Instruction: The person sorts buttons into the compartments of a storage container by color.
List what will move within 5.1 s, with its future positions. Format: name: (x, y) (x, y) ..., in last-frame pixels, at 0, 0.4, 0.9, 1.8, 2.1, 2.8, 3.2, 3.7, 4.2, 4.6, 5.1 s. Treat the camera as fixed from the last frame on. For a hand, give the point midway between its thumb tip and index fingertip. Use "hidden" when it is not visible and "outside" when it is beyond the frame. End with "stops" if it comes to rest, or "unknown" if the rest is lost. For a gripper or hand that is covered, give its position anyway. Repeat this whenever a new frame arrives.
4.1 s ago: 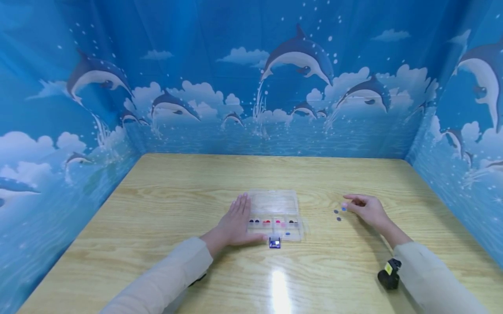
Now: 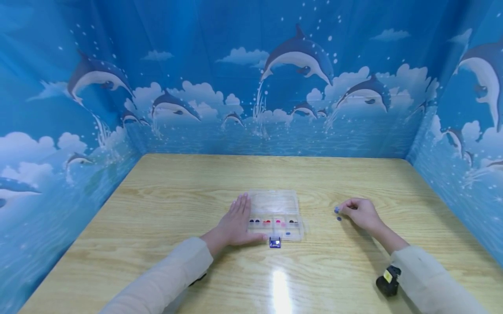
light blue button: (337, 208) (333, 210) (326, 212) (314, 218) (309, 221) (297, 225) (292, 226) (290, 230) (292, 234) stops
right hand: (341, 209) (336, 210) (329, 212) (317, 218) (311, 222) (302, 225) (296, 227) (292, 229) (297, 224) (305, 220) (311, 217)

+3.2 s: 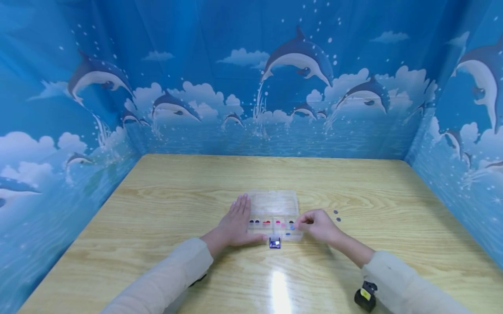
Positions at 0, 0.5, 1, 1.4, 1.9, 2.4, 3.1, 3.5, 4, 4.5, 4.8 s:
right hand: (296, 228) (292, 230) (297, 225) (305, 221) (310, 218) (316, 216) (326, 214) (333, 210) (338, 210) stops

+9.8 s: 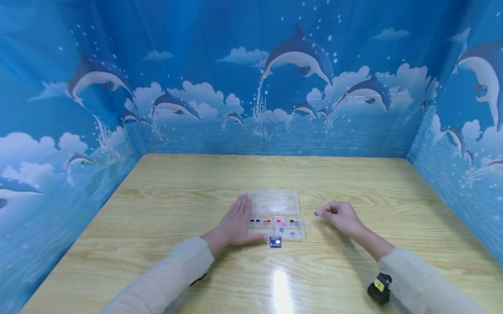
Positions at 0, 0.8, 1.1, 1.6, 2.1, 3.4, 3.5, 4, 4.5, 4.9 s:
dark gray-blue button: (316, 214) (300, 212) (295, 212) (285, 213) (275, 215) (261, 227) (261, 231) hidden hidden hidden
right hand: (319, 214) (303, 213) (297, 213) (288, 214) (279, 216) (263, 226) (263, 226) (267, 220) (278, 215) (285, 214)

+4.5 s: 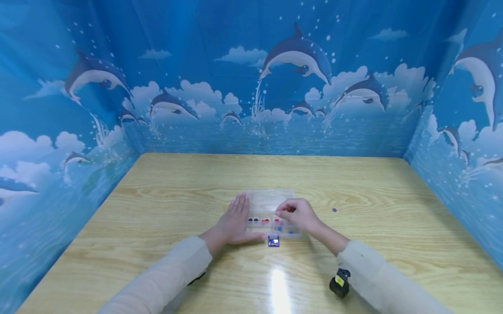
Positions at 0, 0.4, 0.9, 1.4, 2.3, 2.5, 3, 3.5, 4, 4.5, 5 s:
right hand: (276, 214) (283, 213) (292, 211) (302, 209) (318, 205) (321, 203) (329, 201) (332, 200) (332, 202) (333, 208) (333, 209)

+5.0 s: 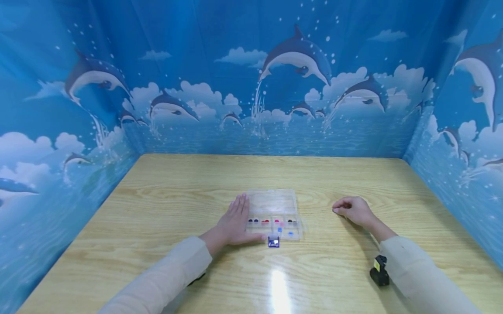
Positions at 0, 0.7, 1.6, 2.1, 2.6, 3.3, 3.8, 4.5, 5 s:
dark gray-blue button: (334, 210) (334, 210) (334, 209) (330, 207) (325, 208) (318, 210) (311, 212) (302, 212) (291, 213)
right hand: (334, 209) (334, 210) (337, 208) (332, 207) (329, 208) (321, 210) (314, 212) (305, 213) (294, 214)

